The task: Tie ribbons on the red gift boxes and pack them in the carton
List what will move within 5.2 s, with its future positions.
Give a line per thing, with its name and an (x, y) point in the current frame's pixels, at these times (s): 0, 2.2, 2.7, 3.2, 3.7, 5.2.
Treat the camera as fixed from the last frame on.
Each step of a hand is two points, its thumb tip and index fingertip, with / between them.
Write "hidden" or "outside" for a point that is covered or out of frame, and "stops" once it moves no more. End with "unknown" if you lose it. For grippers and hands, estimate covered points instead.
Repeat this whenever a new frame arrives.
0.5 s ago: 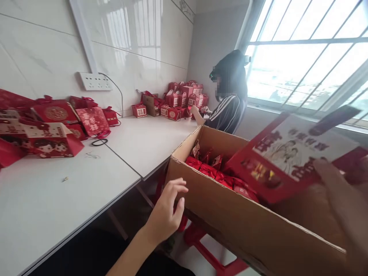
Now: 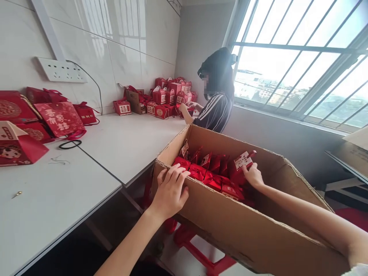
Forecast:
left hand: (184, 186)/(190, 176) outside unknown

